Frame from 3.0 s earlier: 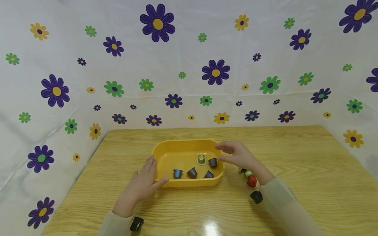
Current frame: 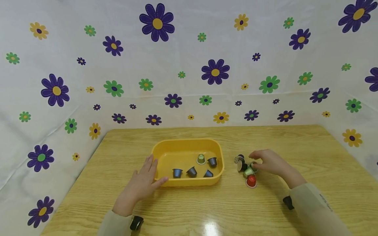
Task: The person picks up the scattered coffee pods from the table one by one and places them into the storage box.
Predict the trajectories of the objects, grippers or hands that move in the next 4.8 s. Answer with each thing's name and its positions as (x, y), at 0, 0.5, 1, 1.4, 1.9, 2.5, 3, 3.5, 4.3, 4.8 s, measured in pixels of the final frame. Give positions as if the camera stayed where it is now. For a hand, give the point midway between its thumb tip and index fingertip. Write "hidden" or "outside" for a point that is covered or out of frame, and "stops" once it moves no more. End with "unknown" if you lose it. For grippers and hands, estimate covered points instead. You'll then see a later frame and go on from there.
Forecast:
light green coffee pod: (254, 168) (254, 166) (254, 166) (254, 164) (252, 157) (253, 151) (253, 147) (252, 148) (243, 149) (236, 148)
right hand: (241, 159) (241, 161) (241, 163) (242, 161) (243, 154) (243, 149) (244, 145) (242, 146) (235, 146) (228, 145)

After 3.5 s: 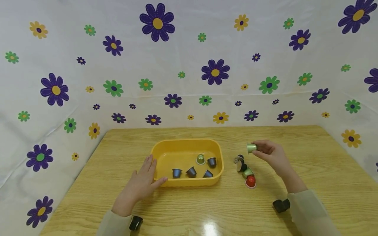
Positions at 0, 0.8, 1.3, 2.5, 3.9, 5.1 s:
light green coffee pod: (252, 148) (242, 149) (236, 148) (215, 149) (192, 150) (192, 164)
right hand: (242, 146) (234, 147) (228, 145) (209, 146) (187, 147) (184, 149)

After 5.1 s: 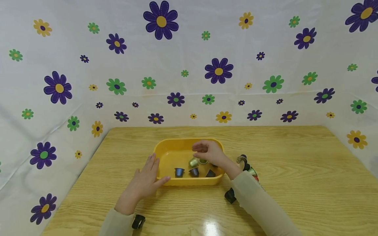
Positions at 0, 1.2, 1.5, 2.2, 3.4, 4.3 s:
right hand: (187, 149) (196, 147) (202, 147) (222, 147) (238, 163) (241, 172)

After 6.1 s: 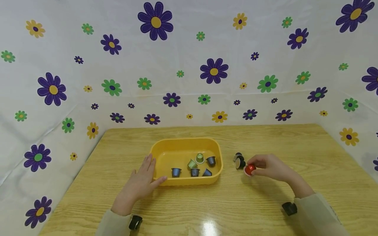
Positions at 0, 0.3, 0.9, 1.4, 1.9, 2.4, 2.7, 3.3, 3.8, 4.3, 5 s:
red coffee pod: (250, 170) (246, 167) (233, 157) (222, 150) (208, 150) (193, 150) (187, 150) (166, 175) stops
right hand: (239, 166) (236, 163) (223, 154) (215, 147) (201, 147) (187, 147) (182, 148) (180, 149) (184, 149) (193, 151) (212, 152)

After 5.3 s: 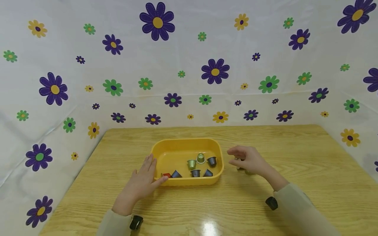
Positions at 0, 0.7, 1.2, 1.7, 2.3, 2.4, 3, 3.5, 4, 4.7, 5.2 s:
light green coffee pod: (251, 169) (251, 169) (251, 169) (250, 169) (251, 171) (251, 171) (248, 164) (239, 159) (220, 157) (193, 155) (183, 155)
right hand: (220, 154) (233, 157) (237, 160) (238, 163) (240, 167) (240, 167) (238, 162) (229, 158) (211, 155) (186, 153) (177, 153)

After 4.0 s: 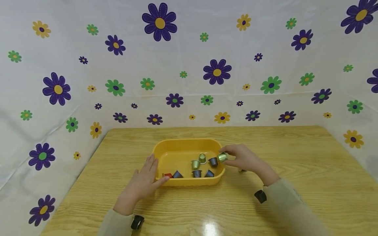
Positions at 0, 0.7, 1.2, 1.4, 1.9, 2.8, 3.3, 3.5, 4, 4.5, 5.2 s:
light green coffee pod: (222, 157) (194, 155) (185, 155) (182, 156) (186, 166) stops
right hand: (213, 155) (187, 154) (179, 154) (176, 153) (175, 152) (194, 150) (211, 149) (218, 150) (230, 152) (233, 156) (232, 161)

